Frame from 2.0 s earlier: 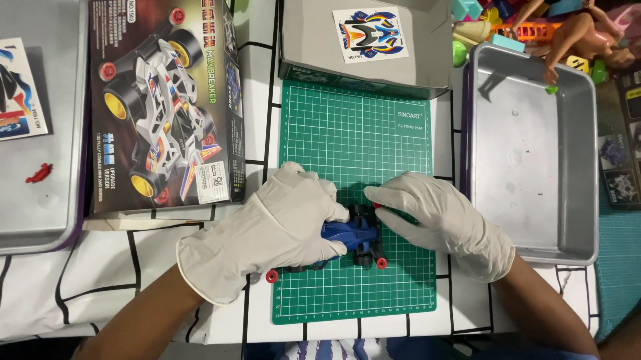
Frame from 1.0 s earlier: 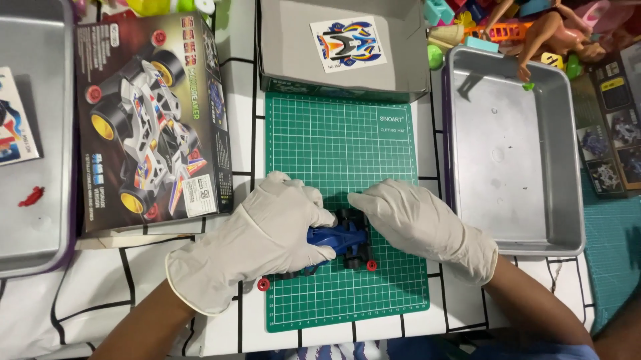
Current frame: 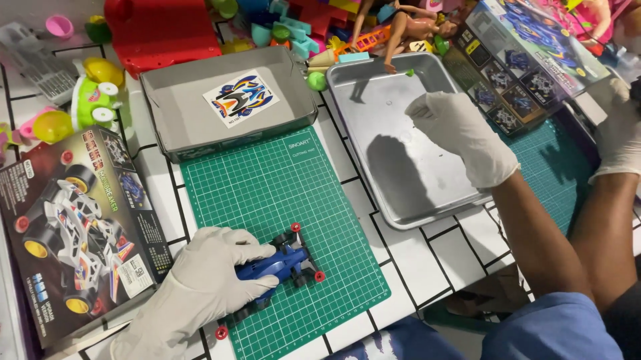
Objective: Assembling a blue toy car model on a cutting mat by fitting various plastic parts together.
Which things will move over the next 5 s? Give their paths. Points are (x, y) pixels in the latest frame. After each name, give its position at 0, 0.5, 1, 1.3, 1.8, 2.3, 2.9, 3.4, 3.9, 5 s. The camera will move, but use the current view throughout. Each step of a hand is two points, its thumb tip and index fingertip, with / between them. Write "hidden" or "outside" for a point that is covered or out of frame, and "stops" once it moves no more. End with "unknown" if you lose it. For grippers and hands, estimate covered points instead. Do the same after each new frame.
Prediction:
blue toy car model: (266, 272) (259, 277) (254, 264) (258, 260) stops
left hand: (275, 282)/(274, 254) (277, 306)/(257, 241) (254, 303)/(245, 232) (261, 303)/(250, 228) (261, 299)/(253, 226) stops

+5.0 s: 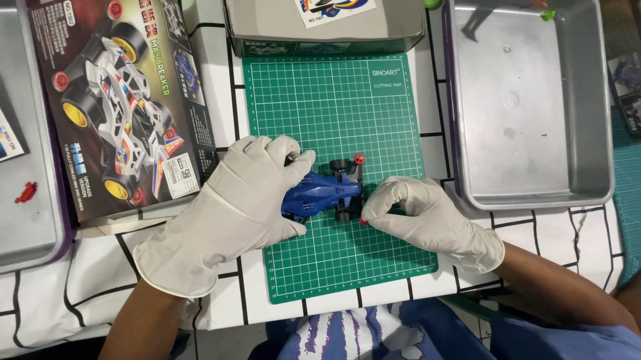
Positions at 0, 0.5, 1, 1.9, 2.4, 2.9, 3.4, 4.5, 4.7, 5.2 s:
blue toy car model: (309, 195) (310, 195) (310, 195) (310, 194) (309, 193) (307, 192) (302, 193) (323, 195) stops
left hand: (303, 237)/(309, 153) (304, 236)/(310, 153) (304, 237)/(309, 152) (305, 235)/(306, 152) (305, 234)/(308, 152) (301, 232)/(309, 154) (295, 238)/(306, 143) (294, 231)/(257, 187) (258, 199)/(260, 188) (275, 196)/(269, 189)
right hand: (370, 218)/(376, 219) (367, 218)/(374, 225) (371, 214)/(365, 223) (367, 214)/(358, 225) (372, 223)/(355, 216) (376, 220)/(366, 212) (568, 135)/(563, 125) (507, 113)/(514, 87) (372, 154)/(354, 116) (274, 161)/(245, 141)

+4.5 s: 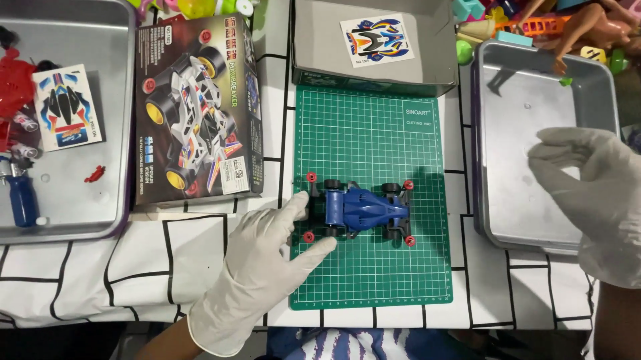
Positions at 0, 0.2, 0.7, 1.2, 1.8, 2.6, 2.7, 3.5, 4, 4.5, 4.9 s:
left hand: (330, 240)/(303, 195) (300, 206)/(302, 197) (314, 206)/(308, 200) (313, 206)/(308, 199) (313, 207)/(307, 201) (313, 206)/(306, 202) (313, 205)/(306, 204) (313, 205)/(304, 206) (313, 206)/(305, 207) (312, 205)/(301, 213) (313, 205)/(303, 212)
right hand: (532, 158)/(539, 137) (411, 178)/(400, 143) (320, 175)/(300, 153) (316, 174)/(288, 152) (314, 176)/(286, 154) (310, 178)/(283, 157) (309, 178)/(282, 157) (307, 177)/(281, 160) (303, 179)/(277, 159) (311, 168)/(286, 148) (312, 176)/(277, 159)

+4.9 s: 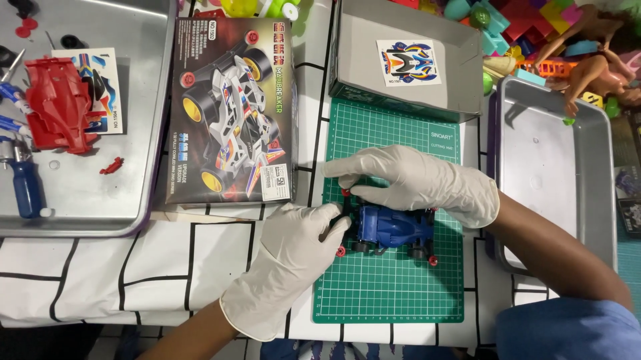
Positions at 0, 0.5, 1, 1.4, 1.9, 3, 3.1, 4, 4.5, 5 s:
blue toy car model: (388, 227) (388, 227) (388, 227) (388, 226) (389, 227) (391, 227) (393, 228) (395, 233) (385, 240) (396, 229)
left hand: (345, 217)/(333, 223) (346, 218)/(335, 220) (346, 218)/(337, 216) (347, 217)/(334, 223) (346, 218)/(333, 224) (348, 224)/(340, 221) (351, 223)/(338, 224) (356, 221)/(344, 228) (359, 234)/(346, 225) (352, 226)/(343, 216)
right hand: (354, 190)/(325, 170) (348, 189)/(322, 177) (347, 192)/(321, 177) (352, 190)/(319, 176) (348, 191)/(321, 179) (350, 192)/(337, 189) (352, 190)/(340, 185) (354, 189)/(345, 186) (345, 198)/(338, 186) (399, 187)/(401, 168)

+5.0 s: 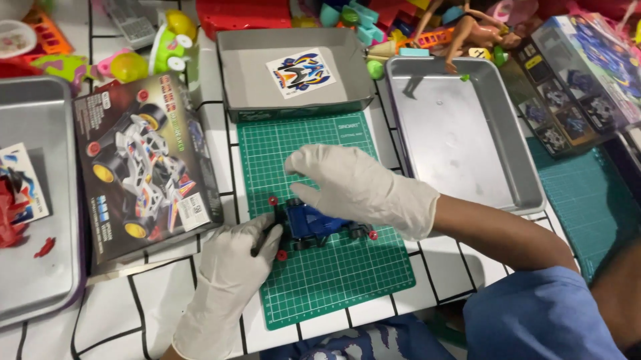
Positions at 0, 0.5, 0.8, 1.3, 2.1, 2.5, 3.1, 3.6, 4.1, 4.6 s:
blue toy car model: (320, 222) (292, 224) (287, 226) (301, 229) (349, 203) stops
left hand: (277, 232)/(270, 225) (268, 233)/(262, 217) (267, 230)/(260, 214) (268, 232)/(266, 215) (272, 239)/(274, 226) (264, 243)/(265, 230) (269, 240)/(271, 232) (262, 243)/(268, 236) (267, 237)/(271, 220) (268, 238)/(265, 240)
right hand: (294, 184)/(293, 168) (514, 106)/(500, 97) (498, 114)/(482, 95) (461, 116)/(448, 94) (283, 257)/(251, 247) (277, 265)/(242, 250) (276, 258)/(238, 247) (276, 258)/(236, 252) (278, 258)/(240, 254) (271, 253)/(229, 253)

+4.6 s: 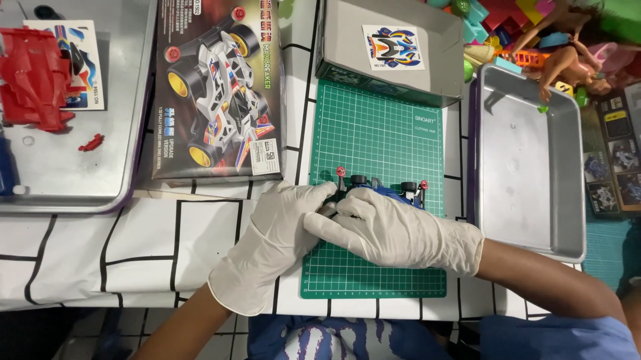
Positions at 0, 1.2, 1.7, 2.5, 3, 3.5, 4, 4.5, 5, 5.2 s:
blue-handled screwdriver: (4, 164) (4, 164) (4, 164) (1, 148) outside (15, 142) (42, 142) (324, 147) (481, 161) (501, 148)
left hand: (335, 210)/(328, 211) (329, 209)/(330, 211) (335, 204)/(341, 188) (26, 167)/outside outside (16, 165)/outside (19, 163)/(17, 150) (345, 137)/(337, 127) (498, 181)/(485, 160) (451, 205)/(435, 166)
right hand: (345, 227)/(306, 214) (344, 223)/(318, 206) (460, 153)/(475, 104) (495, 155)/(503, 154) (495, 153)/(504, 155) (495, 154)/(504, 155) (495, 154)/(504, 152) (596, 127)/(596, 120) (474, 180)/(480, 147) (494, 161)/(512, 123)

